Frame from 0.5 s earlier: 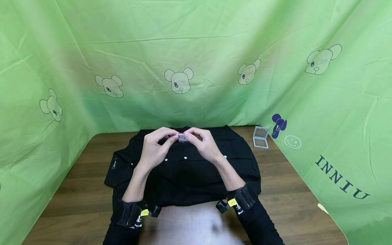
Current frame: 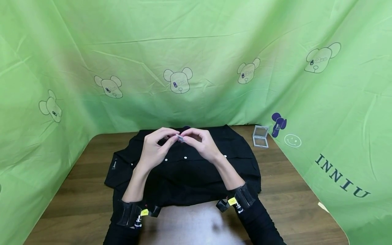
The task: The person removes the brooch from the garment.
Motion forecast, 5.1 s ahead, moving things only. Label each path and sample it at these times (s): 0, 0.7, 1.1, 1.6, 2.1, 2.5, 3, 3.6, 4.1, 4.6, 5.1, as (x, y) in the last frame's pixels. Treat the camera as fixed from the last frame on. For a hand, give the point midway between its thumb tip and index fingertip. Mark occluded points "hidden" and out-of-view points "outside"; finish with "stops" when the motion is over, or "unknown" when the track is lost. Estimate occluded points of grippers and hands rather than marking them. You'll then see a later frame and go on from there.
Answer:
red and white oval brooch: (181, 137) (180, 137) (179, 137) (179, 137) (182, 134) (187, 134) (192, 137) (201, 139) (210, 141) (219, 140) (228, 140)
left hand: (181, 136) (181, 136) (181, 135) (181, 136) (178, 134) (179, 134) (184, 138) (193, 145) (200, 146) (211, 148) (219, 150)
right hand: (185, 138) (185, 138) (185, 138) (184, 138) (186, 136) (190, 136) (195, 140) (204, 141) (213, 142) (222, 141) (232, 141)

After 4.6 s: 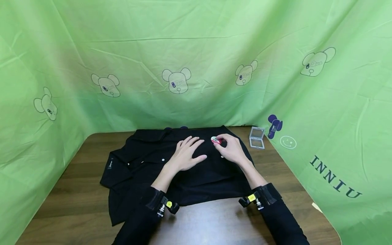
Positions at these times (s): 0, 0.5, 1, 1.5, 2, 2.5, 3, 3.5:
red and white oval brooch: (216, 140) (225, 141) (236, 142) (245, 141) (255, 140) stops
left hand: (209, 149) (217, 151) (222, 153) (229, 154) (235, 157) stops
right hand: (220, 141) (229, 141) (240, 142) (250, 141) (259, 140) (263, 142) stops

